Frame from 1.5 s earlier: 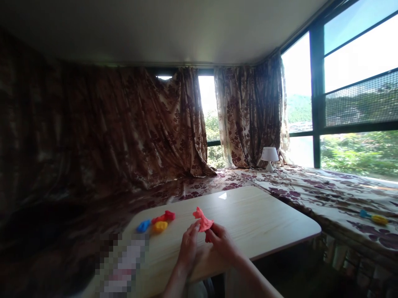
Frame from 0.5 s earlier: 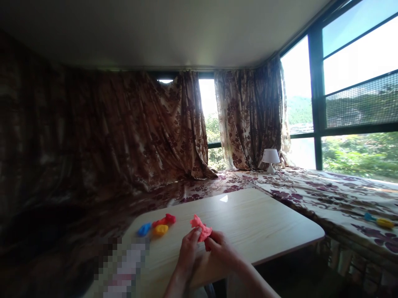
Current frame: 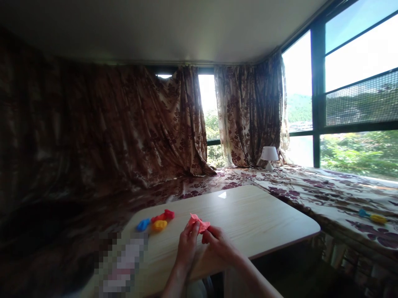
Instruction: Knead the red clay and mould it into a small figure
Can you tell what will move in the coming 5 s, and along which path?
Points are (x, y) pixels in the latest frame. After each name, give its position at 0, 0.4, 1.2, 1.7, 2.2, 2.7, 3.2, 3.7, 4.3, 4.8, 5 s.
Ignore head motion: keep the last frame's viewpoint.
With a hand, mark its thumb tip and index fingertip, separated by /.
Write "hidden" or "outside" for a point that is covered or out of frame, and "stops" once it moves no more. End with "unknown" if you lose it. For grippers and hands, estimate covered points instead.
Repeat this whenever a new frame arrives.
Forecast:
left hand: (199, 222)/(203, 222) (200, 224)/(202, 221) (198, 223)/(199, 222) (198, 222)/(199, 221) (198, 222)/(201, 225) (203, 224)/(204, 230) (203, 224)/(204, 229) (199, 223)/(202, 224) (198, 223)/(201, 222) (197, 222)/(199, 219) (193, 221)/(194, 219)

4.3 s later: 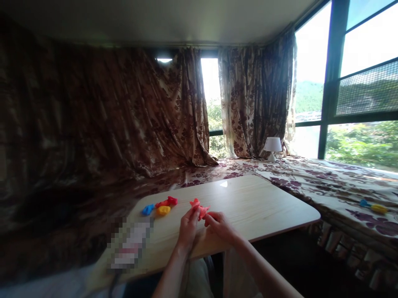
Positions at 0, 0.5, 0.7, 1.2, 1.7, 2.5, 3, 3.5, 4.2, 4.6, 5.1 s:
red clay figure: (200, 209) (200, 209) (196, 209) (198, 210) (199, 209) (203, 213) (210, 203) (205, 207) (205, 206) (212, 209) (216, 207)
left hand: (200, 208)/(203, 208) (198, 208)/(200, 205) (195, 206)/(196, 204) (198, 208)/(199, 205) (197, 208)/(198, 205) (200, 209)/(201, 207) (210, 216)/(212, 218) (207, 212)/(210, 211) (208, 214)/(210, 217) stops
right hand: (205, 215)/(205, 227) (204, 215)/(203, 225) (205, 214)/(204, 219) (205, 216)/(206, 228) (204, 221)/(204, 229) (203, 219)/(203, 225) (210, 209)/(207, 210) (207, 215)/(205, 220) (212, 206)/(208, 206) (211, 208)/(209, 213) (219, 202)/(214, 205)

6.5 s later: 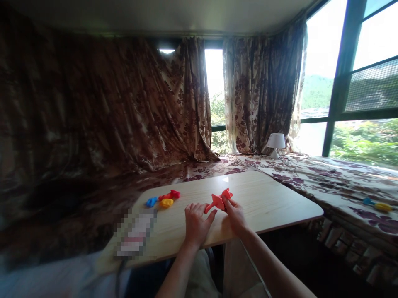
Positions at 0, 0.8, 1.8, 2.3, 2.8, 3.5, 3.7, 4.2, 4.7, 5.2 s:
left hand: (214, 210)/(211, 208) (206, 205)/(209, 217) (208, 205)/(210, 216) (209, 205)/(213, 214) (211, 206)/(214, 211) (210, 211)/(210, 207) (210, 210)/(210, 208) (209, 210)/(210, 212) (209, 210)/(209, 207) (211, 208)/(210, 207)
right hand: (223, 196)/(217, 201) (223, 197)/(217, 201) (222, 197)/(216, 204) (218, 200)/(216, 210) (216, 201)/(215, 212) (216, 200)/(214, 210) (216, 201)/(215, 212) (215, 201)/(214, 211) (218, 198)/(214, 205) (216, 200)/(214, 209)

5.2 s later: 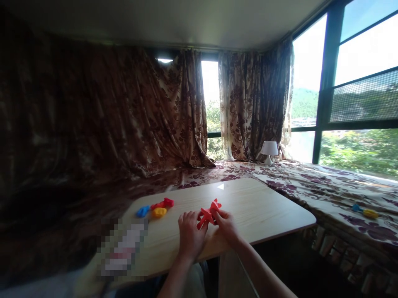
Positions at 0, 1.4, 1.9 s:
right hand: (212, 209)/(209, 218) (216, 205)/(211, 211) (218, 204)/(213, 208)

